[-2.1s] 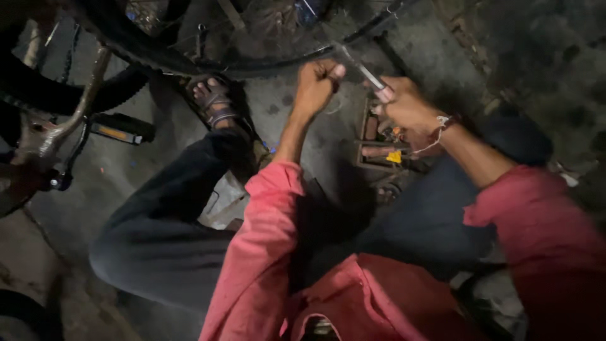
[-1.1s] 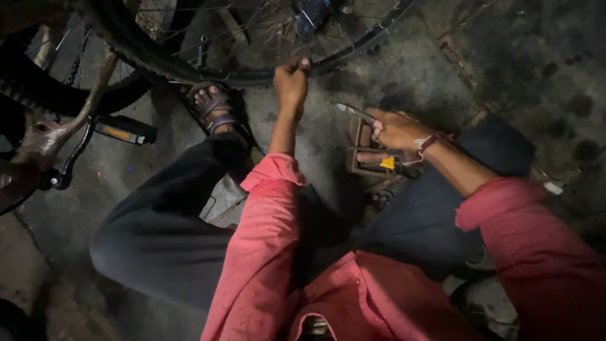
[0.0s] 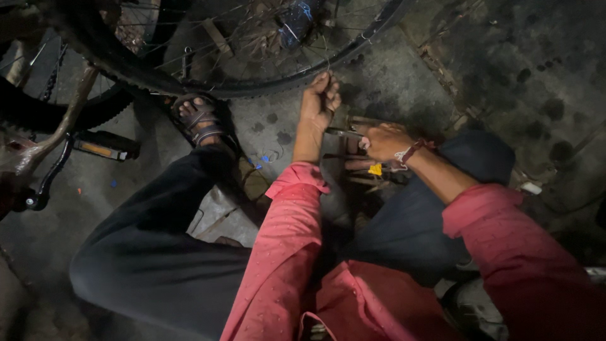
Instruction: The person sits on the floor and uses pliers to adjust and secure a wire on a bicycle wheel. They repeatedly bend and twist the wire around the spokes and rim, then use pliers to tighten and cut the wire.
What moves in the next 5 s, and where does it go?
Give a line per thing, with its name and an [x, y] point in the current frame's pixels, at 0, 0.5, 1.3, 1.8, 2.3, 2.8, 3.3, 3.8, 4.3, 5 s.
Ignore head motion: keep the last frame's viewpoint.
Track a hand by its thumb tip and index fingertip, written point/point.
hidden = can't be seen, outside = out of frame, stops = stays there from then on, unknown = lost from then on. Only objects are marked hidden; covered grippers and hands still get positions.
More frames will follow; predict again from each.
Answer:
pliers with pink handles: [351, 135] [353, 133] [354, 134] [372, 137] [365, 139] [362, 140] [369, 133] [369, 133] [368, 134] [376, 132]
thin metal wire: [328, 57] [327, 61] [334, 54] [340, 49] [338, 62] [340, 69] [346, 74] [344, 72] [344, 70] [339, 69]
left hand: [325, 77]/[328, 74] [323, 81]/[321, 84] [343, 72]/[324, 61] [350, 58]/[351, 62] [346, 79]/[348, 79] [348, 86]/[350, 86] [354, 90]/[357, 88] [351, 88]/[355, 87] [354, 90]/[358, 90] [343, 84]/[351, 87]
right hand: [368, 145]/[367, 138] [372, 144]/[362, 132] [371, 144]/[365, 135] [372, 148]/[369, 142] [378, 169]/[359, 147] [377, 166]/[360, 148] [379, 152]/[362, 142] [383, 155]/[367, 141] [382, 157]/[359, 152] [380, 156]/[397, 125]

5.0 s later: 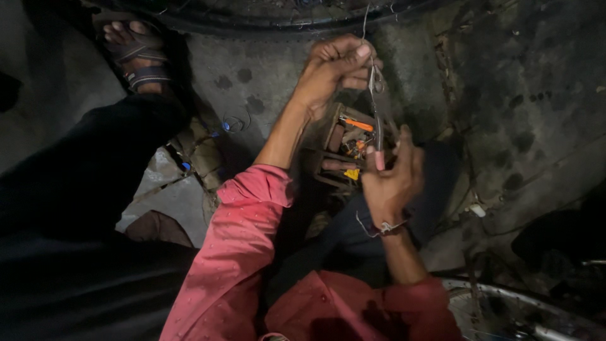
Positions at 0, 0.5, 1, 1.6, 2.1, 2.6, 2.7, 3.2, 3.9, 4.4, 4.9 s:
pliers with pink handles: [378, 121] [387, 119] [408, 140] [365, 130] [363, 118] [367, 116] [367, 115] [367, 117] [349, 111] [362, 99] [353, 102]
thin metal wire: [365, 23] [364, 21] [362, 22] [358, 25] [358, 26] [357, 26] [357, 27] [362, 29] [351, 9] [368, 3] outside
left hand: [365, 50]/[372, 56] [368, 44]/[378, 47] [373, 58]/[377, 44] [356, 56]/[363, 46] [359, 51]/[364, 47] [357, 48]/[363, 46] [358, 49]/[364, 46] [362, 54]/[367, 49] [383, 71]/[376, 75] [392, 72]/[378, 84] [383, 67]/[358, 68]
right hand: [371, 151]/[406, 125] [376, 153]/[417, 125] [378, 167]/[390, 140] [359, 170]/[356, 132] [348, 157]/[353, 132] [355, 152]/[366, 115] [355, 148]/[369, 111] [351, 149]/[362, 120] [346, 152]/[350, 136] [362, 141]/[351, 140] [335, 139]/[357, 118]

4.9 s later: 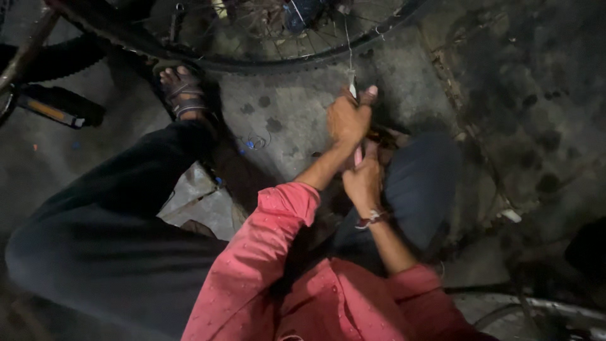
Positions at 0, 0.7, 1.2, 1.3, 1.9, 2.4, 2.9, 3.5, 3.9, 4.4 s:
pliers with pink handles: [356, 123] [355, 123] [348, 120] [353, 113] [358, 115] [360, 111] [363, 124] [359, 137] [350, 140] [347, 141]
thin metal wire: [348, 43] [345, 41] [343, 37] [347, 35] [350, 40] [351, 33] [346, 23] [341, 16] [337, 7] [341, 9]
left hand: [375, 89]/[356, 94] [372, 81]/[355, 90] [368, 77]/[362, 98] [370, 77]/[363, 99] [375, 88]/[368, 99] [380, 88]/[366, 89] [377, 94]/[365, 97] [346, 34]/[342, 31] [342, 21]/[335, 23] [352, 32]/[354, 36]
right hand: [346, 157]/[362, 137] [347, 150]/[362, 134] [357, 143]/[353, 137] [347, 153]/[363, 134] [357, 156]/[355, 144] [343, 150]/[354, 133] [349, 158]/[386, 125] [344, 154]/[352, 142] [337, 156]/[339, 146] [336, 156]/[340, 144]

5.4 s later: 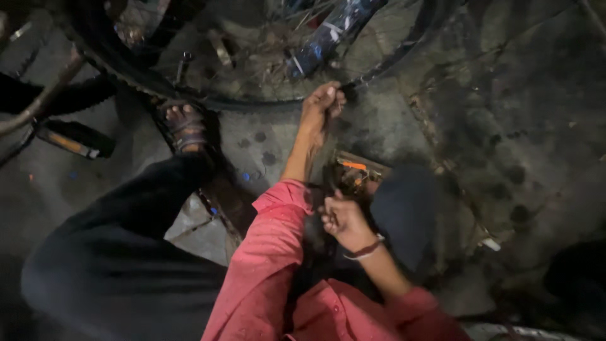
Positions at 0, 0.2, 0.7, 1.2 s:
pliers with pink handles: [334, 189] [362, 192] [380, 114] [376, 114]
left hand: [332, 89]/[339, 84] [335, 98]/[341, 92] [340, 104]/[338, 94] [342, 106]/[341, 97]
right hand: [330, 202]/[329, 196] [350, 213]/[351, 191] [388, 143]/[385, 125] [389, 136]/[385, 125]

